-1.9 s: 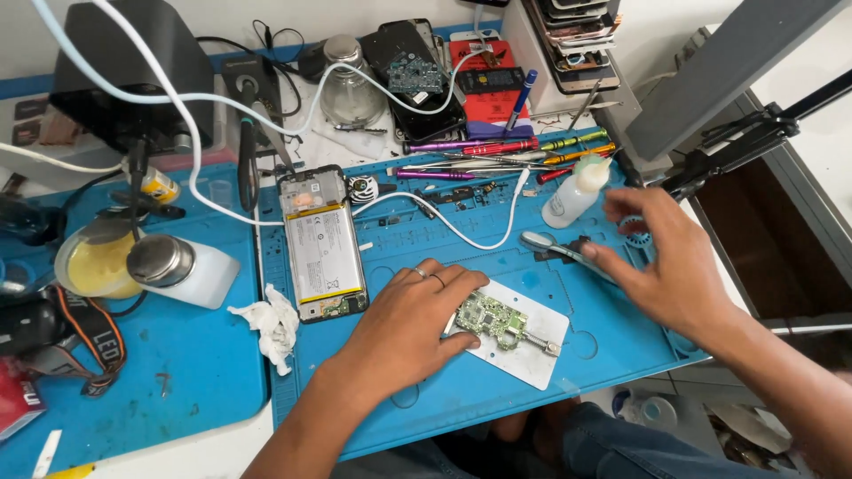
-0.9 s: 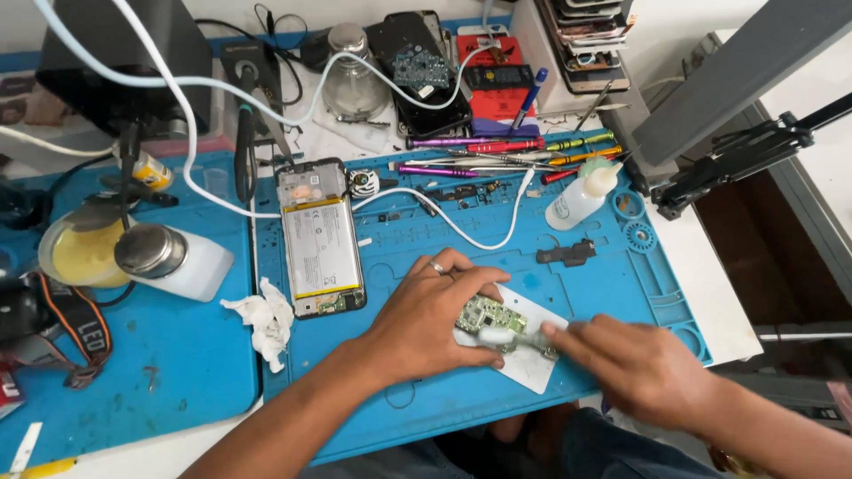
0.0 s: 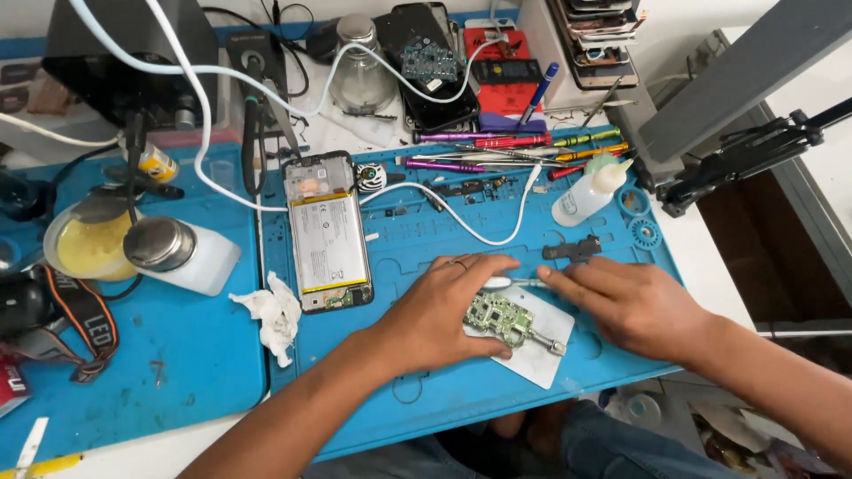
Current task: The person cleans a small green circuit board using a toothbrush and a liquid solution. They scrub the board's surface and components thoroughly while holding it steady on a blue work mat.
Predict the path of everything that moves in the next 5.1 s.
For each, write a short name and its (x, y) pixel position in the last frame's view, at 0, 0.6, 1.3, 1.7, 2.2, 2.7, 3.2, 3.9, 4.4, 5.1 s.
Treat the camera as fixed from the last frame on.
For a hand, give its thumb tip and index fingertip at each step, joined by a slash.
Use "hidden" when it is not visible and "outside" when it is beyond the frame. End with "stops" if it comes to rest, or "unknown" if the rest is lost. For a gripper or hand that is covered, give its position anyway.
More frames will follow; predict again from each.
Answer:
pale green and white toothbrush: (543, 283) (534, 298) (562, 319) (561, 334) (549, 308) (557, 296) (564, 293) (558, 288) (567, 275) (551, 280)
left hand: (507, 362)/(519, 266) (509, 357)/(519, 266) (511, 358)/(522, 269) (511, 361)/(522, 271) (509, 364)/(529, 279) (510, 365)/(532, 280) (510, 368)/(531, 286) (510, 365)/(528, 278) (508, 361)/(528, 276) (509, 357)/(524, 270)
right hand: (592, 291)/(547, 271) (579, 321)/(537, 296) (619, 331)/(574, 306) (614, 336)/(570, 319) (607, 295)/(558, 286) (600, 284)/(564, 274) (613, 276)/(574, 272) (608, 279)/(566, 269) (603, 262)/(576, 259) (588, 270)/(555, 260)

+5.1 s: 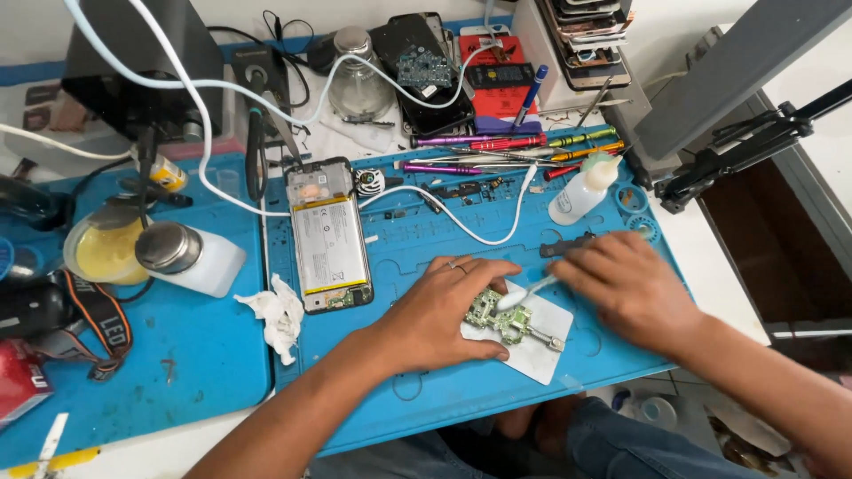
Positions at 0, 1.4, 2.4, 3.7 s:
pale green and white toothbrush: (546, 282) (507, 304) (512, 305) (560, 278)
left hand: (505, 358)/(518, 272) (499, 347)/(513, 266) (499, 346)/(514, 262) (402, 435)/(383, 420)
right hand: (582, 271)/(550, 262) (530, 297)/(509, 284) (535, 296)/(513, 286) (593, 282)/(571, 266)

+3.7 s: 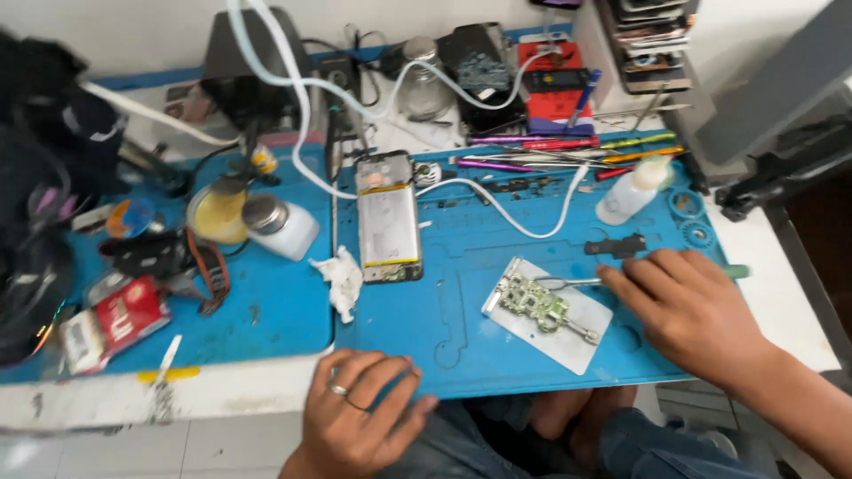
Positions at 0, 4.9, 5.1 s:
pale green and white toothbrush: (595, 281) (563, 303) (564, 300)
short white cigarette: hidden (140, 458) (181, 443)
left hand: (434, 397)/(419, 384) (151, 459)/(140, 456) (167, 447)/(172, 444)
right hand: (628, 286)/(606, 270) (610, 301)/(574, 288) (615, 302)/(572, 286)

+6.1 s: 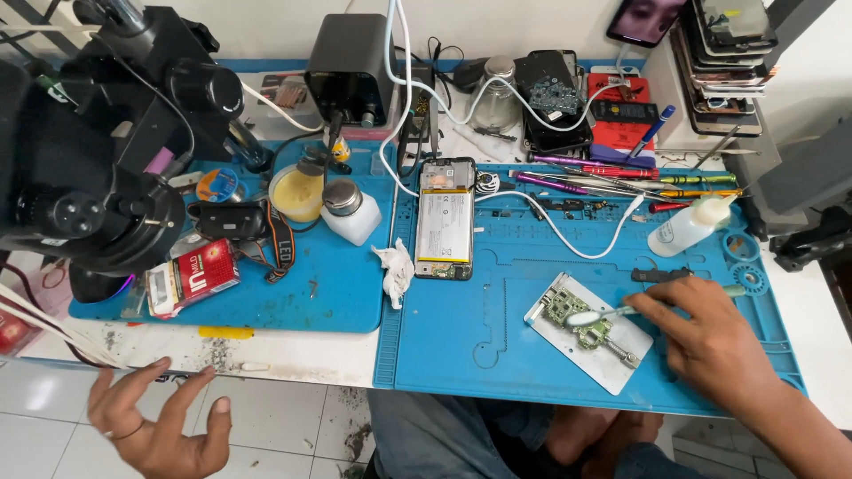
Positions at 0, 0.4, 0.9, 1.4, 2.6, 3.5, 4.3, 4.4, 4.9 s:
pale green and white toothbrush: (622, 311) (619, 306) (632, 296) (631, 318) (637, 330) (648, 300) (677, 314) (664, 325) (639, 339)
small green circuit board in metal clamp holder: (582, 326) (582, 326) (578, 326) (582, 330) (586, 334) (588, 336) (580, 345) (575, 346) (570, 346)
left hand: (218, 398)/(208, 376) (375, 420)/(380, 413) (566, 340)/(594, 269) (579, 354)/(607, 294) (585, 361)/(610, 294) (585, 355)/(603, 299) (573, 359)/(615, 298) (567, 359)/(611, 289) (587, 375)/(565, 289)
right hand: (671, 320)/(626, 300) (670, 310)/(625, 295) (677, 294)/(630, 289) (669, 311)/(630, 304) (695, 339)/(649, 316) (689, 315)/(657, 293) (707, 333)/(678, 294) (694, 340)/(665, 302) (686, 334)/(639, 319)

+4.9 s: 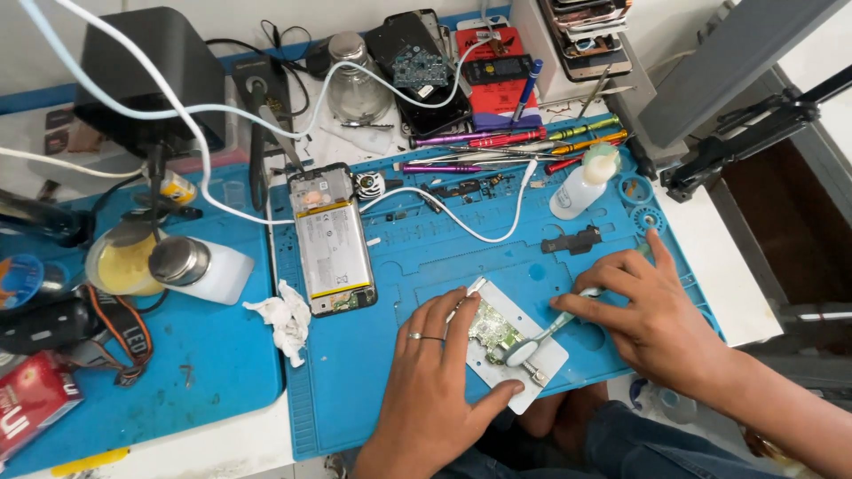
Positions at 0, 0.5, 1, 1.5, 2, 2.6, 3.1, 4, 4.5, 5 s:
pale green and white toothbrush: (563, 319) (562, 309) (563, 295) (551, 307) (536, 308) (548, 279) (552, 293) (629, 310) (726, 406) (610, 337)
small green circuit board in metal clamp holder: (501, 341) (503, 342) (503, 339) (501, 341) (499, 338) (495, 336) (494, 342) (497, 362) (499, 366) (496, 358)
left hand: (519, 380)/(477, 294) (519, 365)/(482, 291) (517, 365)/(482, 291) (513, 367)/(479, 291) (516, 366)/(479, 291) (516, 364)/(462, 289) (512, 372)/(465, 297) (510, 399)/(477, 341) (505, 408)/(474, 339) (513, 387)/(480, 299)
right hand: (606, 302)/(558, 300) (617, 303)/(559, 298) (624, 293)/(560, 284) (612, 294)/(550, 287) (601, 296)/(536, 284) (600, 280)/(539, 272) (614, 290)/(549, 281) (665, 340)/(632, 305) (744, 431)/(724, 378) (638, 345)/(613, 326)

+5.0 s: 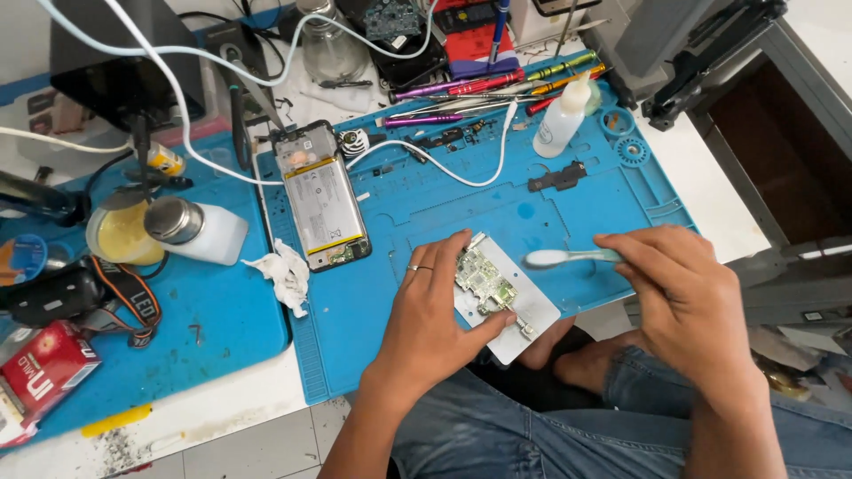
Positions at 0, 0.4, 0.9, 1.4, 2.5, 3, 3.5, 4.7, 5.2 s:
pale green and white toothbrush: (599, 255) (539, 254) (509, 271) (501, 266) (531, 231) (525, 234) (540, 228) (519, 244) (513, 248)
small green circuit board in metal clamp holder: (491, 289) (488, 286) (486, 286) (484, 285) (487, 288) (492, 286) (482, 251) (484, 266) (483, 267)
left hand: (509, 315)/(471, 234) (505, 322)/(465, 233) (504, 322)/(463, 231) (505, 317)/(459, 227) (504, 315)/(458, 227) (504, 311)/(461, 228) (493, 283)/(444, 204) (497, 295)/(456, 234) (496, 294)/(458, 235)
right hand: (626, 260)/(601, 245) (590, 262)/(539, 245) (575, 260)/(519, 246) (567, 260)/(514, 240) (582, 244)/(529, 225) (573, 232)/(528, 224) (596, 225)/(547, 219) (571, 237)/(526, 228) (567, 248)/(522, 232)

